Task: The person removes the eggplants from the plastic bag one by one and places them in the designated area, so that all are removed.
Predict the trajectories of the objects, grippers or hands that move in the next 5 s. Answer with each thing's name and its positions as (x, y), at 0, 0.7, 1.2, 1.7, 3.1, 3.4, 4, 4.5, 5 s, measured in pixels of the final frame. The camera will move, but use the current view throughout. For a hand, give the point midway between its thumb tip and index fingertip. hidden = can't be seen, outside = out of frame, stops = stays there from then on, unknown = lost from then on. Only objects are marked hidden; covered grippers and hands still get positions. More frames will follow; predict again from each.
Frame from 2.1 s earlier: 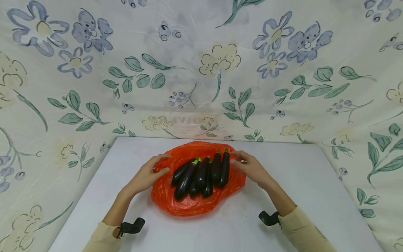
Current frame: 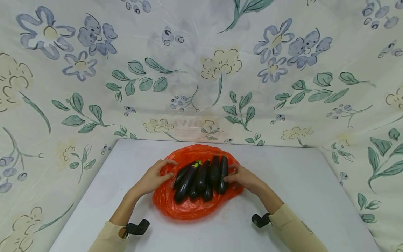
dark purple eggplant: (224, 176) (221, 176) (222, 176) (223, 173) (229, 168) (232, 164) (241, 158) (249, 159) (250, 166)
right hand: (215, 173) (213, 173) (213, 173) (214, 169) (220, 162) (222, 158) (232, 153) (241, 155) (241, 160)

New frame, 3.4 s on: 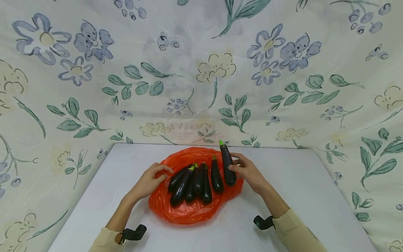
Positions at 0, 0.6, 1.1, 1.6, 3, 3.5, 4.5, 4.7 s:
dark purple eggplant: (228, 165) (237, 160) (245, 161) (246, 167) stops
right hand: (218, 160) (228, 155) (237, 156) (237, 162) (241, 159) (239, 156) (223, 157) (219, 160)

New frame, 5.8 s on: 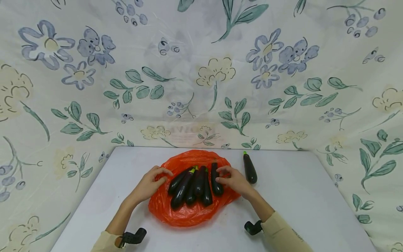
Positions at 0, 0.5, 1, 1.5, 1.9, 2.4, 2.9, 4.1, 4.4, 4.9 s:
dark purple eggplant: (217, 180) (216, 181) (215, 182) (213, 184) (212, 185) (212, 184) (214, 184) (220, 174) (224, 168) (230, 163)
right hand: (206, 174) (205, 177) (204, 178) (203, 180) (202, 180) (202, 180) (203, 179) (211, 172) (215, 166) (220, 162)

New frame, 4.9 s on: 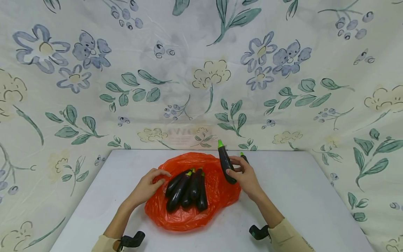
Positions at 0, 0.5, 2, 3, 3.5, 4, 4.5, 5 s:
dark purple eggplant: (227, 165) (234, 161) (254, 160) (254, 167) (251, 169) (247, 171) stops
right hand: (217, 163) (224, 159) (243, 159) (244, 164) (245, 164) (244, 164) (244, 164) (244, 161)

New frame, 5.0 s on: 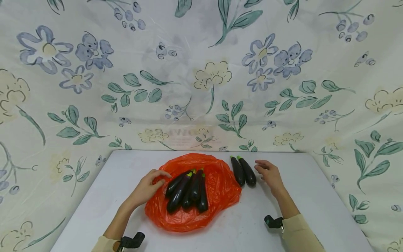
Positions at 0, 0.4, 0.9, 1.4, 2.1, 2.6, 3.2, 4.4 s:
right hand: (245, 162) (242, 159) (233, 159) (222, 164) (205, 176) (198, 183) (193, 190) (195, 188)

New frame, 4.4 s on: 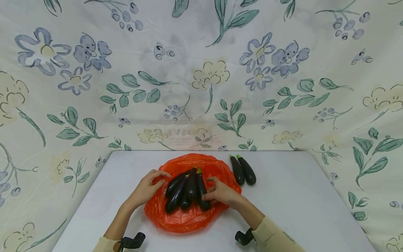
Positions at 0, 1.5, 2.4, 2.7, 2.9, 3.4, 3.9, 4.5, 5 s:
dark purple eggplant: (203, 191) (210, 185) (214, 183) (216, 179) (220, 177) (227, 172) (235, 167) (245, 164) (253, 164)
right hand: (195, 187) (201, 181) (205, 180) (208, 178) (211, 176) (219, 170) (226, 165) (237, 161) (244, 162)

